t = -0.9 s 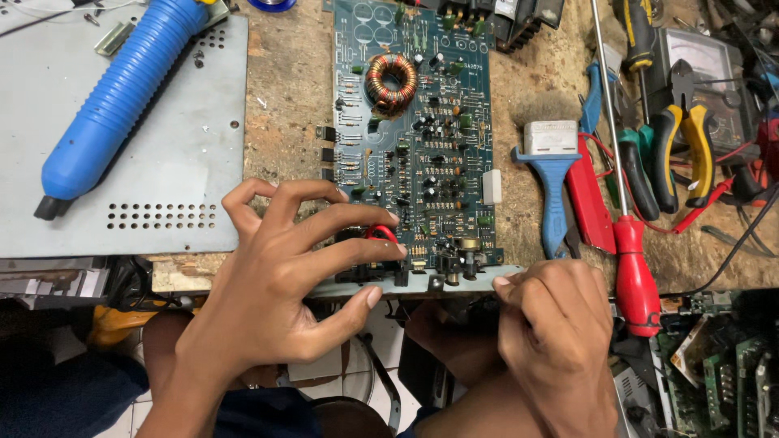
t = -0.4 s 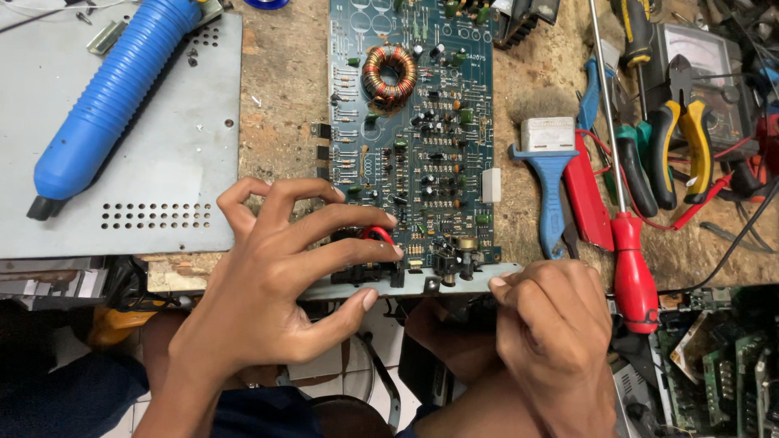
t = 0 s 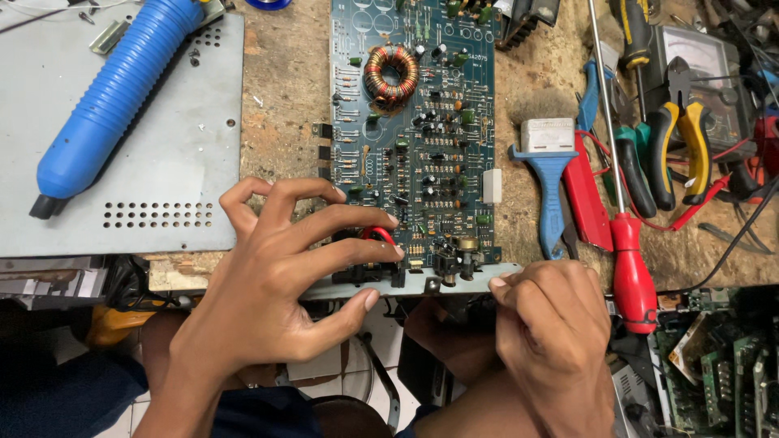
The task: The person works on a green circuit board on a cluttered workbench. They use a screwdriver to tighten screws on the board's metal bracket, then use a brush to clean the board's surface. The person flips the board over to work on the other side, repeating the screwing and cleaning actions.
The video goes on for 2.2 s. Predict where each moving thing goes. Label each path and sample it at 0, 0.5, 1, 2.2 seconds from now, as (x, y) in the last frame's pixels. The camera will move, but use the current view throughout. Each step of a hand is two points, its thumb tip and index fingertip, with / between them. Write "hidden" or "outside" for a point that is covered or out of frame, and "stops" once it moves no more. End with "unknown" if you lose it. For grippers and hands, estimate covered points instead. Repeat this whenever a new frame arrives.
left hand: (374, 290)/(392, 263) (372, 294)/(391, 267) (378, 295)/(386, 271) (376, 302)/(385, 279)

